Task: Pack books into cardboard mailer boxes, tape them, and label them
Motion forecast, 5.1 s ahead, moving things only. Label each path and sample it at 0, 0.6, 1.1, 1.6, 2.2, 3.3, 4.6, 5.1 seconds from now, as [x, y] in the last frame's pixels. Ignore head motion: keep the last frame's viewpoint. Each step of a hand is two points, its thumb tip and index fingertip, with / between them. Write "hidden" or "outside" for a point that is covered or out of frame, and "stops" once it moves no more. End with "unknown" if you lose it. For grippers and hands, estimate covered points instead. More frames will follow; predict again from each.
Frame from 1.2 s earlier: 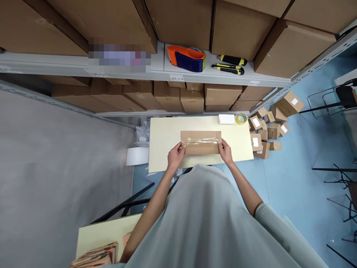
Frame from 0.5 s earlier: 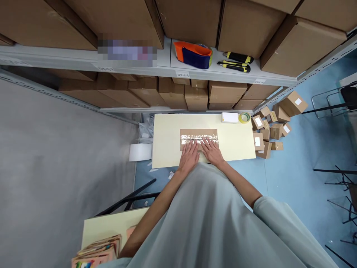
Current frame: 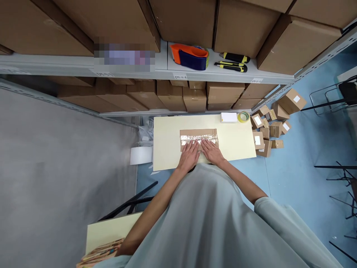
taped cardboard mailer box with white label: [199, 139] [199, 140] [199, 141] [209, 142] [206, 136] [197, 136] [199, 133] [199, 133]
left hand: [199, 151]/[200, 141] [197, 148]/[198, 139] [176, 141]/[178, 141] [189, 138]/[190, 142] [192, 139]/[190, 135] [193, 145]/[192, 133] [183, 144]/[183, 138] [197, 148]/[198, 139]
right hand: [202, 150]/[199, 141] [203, 147]/[202, 139] [218, 140]/[221, 135] [229, 135]/[229, 134] [215, 136]/[219, 127] [197, 143]/[197, 132] [206, 146]/[205, 146] [200, 147]/[196, 141]

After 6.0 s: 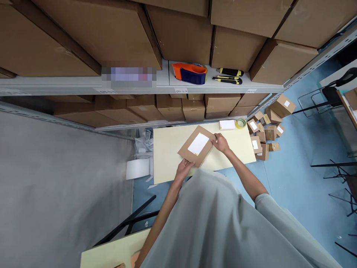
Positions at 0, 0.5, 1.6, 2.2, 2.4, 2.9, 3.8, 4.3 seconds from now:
taped cardboard mailer box with white label: [197, 145] [211, 150] [255, 132] [260, 132] stops
left hand: [196, 160]/[193, 156] [199, 155]/[199, 144] [271, 127]/[272, 123] [260, 136]/[256, 137] [253, 143]/[249, 145] [209, 198]/[211, 202] outside outside
right hand: [212, 140]/[212, 136] [232, 162]/[232, 161] [287, 143]/[285, 143] [279, 137]/[272, 138] [271, 136]/[265, 137] [222, 173]/[219, 171] outside outside

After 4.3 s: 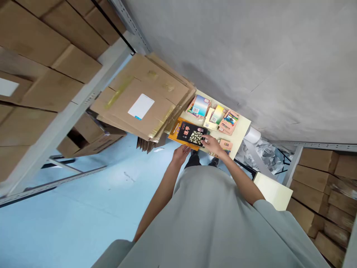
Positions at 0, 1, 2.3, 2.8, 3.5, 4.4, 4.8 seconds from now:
black crossword book: [192, 134] [201, 144] [263, 223] [275, 226] [279, 222] [278, 226] [274, 215]
left hand: [187, 143]/[186, 145] [193, 135]/[190, 134] [290, 250]/[280, 236] [303, 245]/[293, 233] [307, 238]/[296, 226] [307, 250]/[291, 237] [301, 248]/[291, 238]
right hand: [201, 141]/[200, 136] [208, 147]/[215, 139] [280, 263]/[273, 249] [294, 263]/[287, 252] [300, 258]/[293, 249] outside/[300, 261] [295, 244]/[300, 241]

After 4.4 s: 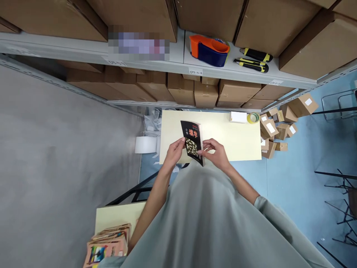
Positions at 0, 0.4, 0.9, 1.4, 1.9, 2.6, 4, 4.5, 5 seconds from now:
black crossword book: [192, 141] [182, 152] [187, 155] [199, 148] [199, 147] [198, 147] [191, 141] [198, 140] [197, 140]
left hand: [185, 138]/[190, 139] [182, 155]/[186, 151] [182, 155]/[186, 152] [191, 150]/[192, 145] [192, 150]/[191, 146] [187, 147]/[186, 146] [191, 140]/[190, 140] [186, 143]/[186, 139] [193, 142]/[190, 140]
right hand: [196, 152]/[199, 144] [181, 164]/[180, 150] [199, 150]/[200, 151] [208, 146]/[211, 146] [207, 147]/[210, 143] [207, 146]/[209, 143] [200, 144]/[199, 144] [209, 143]/[209, 142] [205, 141]/[206, 137]

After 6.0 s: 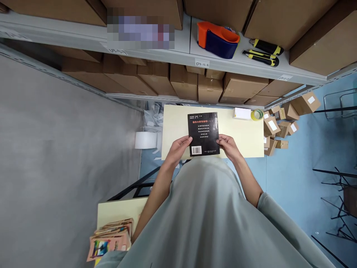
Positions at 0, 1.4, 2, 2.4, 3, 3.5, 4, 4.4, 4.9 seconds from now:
black crossword book: [203, 134] [209, 148] [216, 154] [208, 129] [205, 135] [201, 137] [196, 138] [191, 139] [185, 141]
left hand: [192, 138]/[193, 138] [192, 144]/[192, 142] [201, 141]/[202, 138] [195, 140]/[191, 135] [190, 138]/[192, 132] [188, 140]/[188, 135] [179, 139]/[180, 137] [174, 141]/[174, 141] [169, 143]/[169, 143]
right hand: [216, 141]/[213, 139] [218, 141]/[217, 144] [217, 144]/[213, 138] [223, 137]/[214, 136] [216, 141]/[213, 138] [212, 143]/[209, 138] [207, 144]/[205, 140] [201, 145]/[200, 141] [194, 147]/[194, 143]

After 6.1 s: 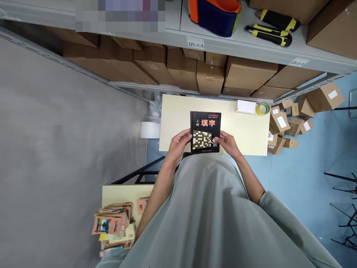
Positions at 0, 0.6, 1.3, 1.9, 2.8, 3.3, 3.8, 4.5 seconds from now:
black crossword book: [205, 132] [200, 134] [200, 142] [193, 127] [174, 108] stops
white foam wrap sheet: hidden hidden hidden hidden [172, 129] [182, 136] [184, 136] [211, 137]
left hand: [192, 134]/[193, 129] [188, 139]/[187, 133] [190, 141]/[188, 137] [186, 138]/[186, 137] [162, 121]/[163, 119] [158, 134]/[158, 135] [157, 141]/[159, 142] [187, 137]/[187, 138]
right hand: [215, 138]/[212, 133] [210, 140]/[207, 139] [212, 140]/[209, 137] [198, 129]/[198, 131] [187, 119]/[188, 118] [211, 132]/[214, 133] [212, 135]/[211, 135] [249, 136]/[249, 137]

